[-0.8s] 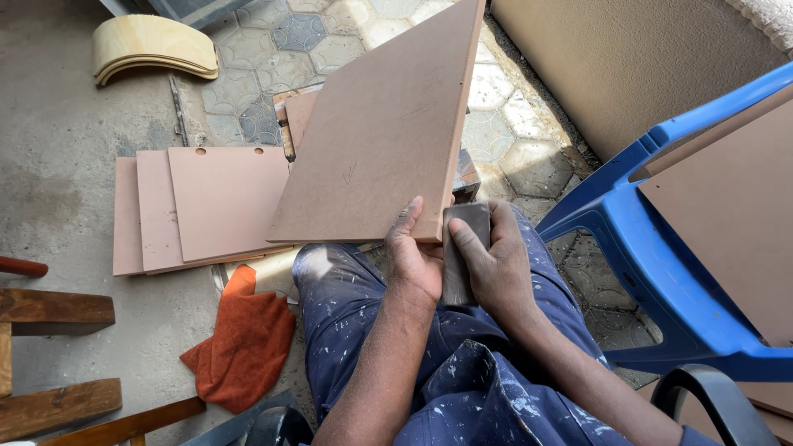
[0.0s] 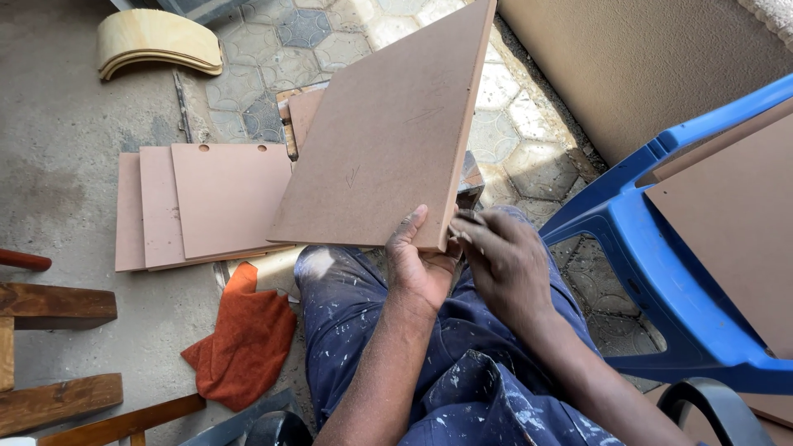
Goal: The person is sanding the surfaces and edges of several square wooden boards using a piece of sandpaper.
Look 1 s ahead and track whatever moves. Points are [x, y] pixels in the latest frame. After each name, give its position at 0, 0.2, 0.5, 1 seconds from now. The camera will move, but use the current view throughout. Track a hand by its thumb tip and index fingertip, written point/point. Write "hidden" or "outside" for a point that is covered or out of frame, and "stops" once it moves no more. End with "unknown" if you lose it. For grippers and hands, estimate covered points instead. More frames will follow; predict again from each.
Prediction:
right hand: [462, 237]/[453, 225] [460, 240]/[451, 227] [455, 245]/[441, 231] [448, 231]/[440, 221]

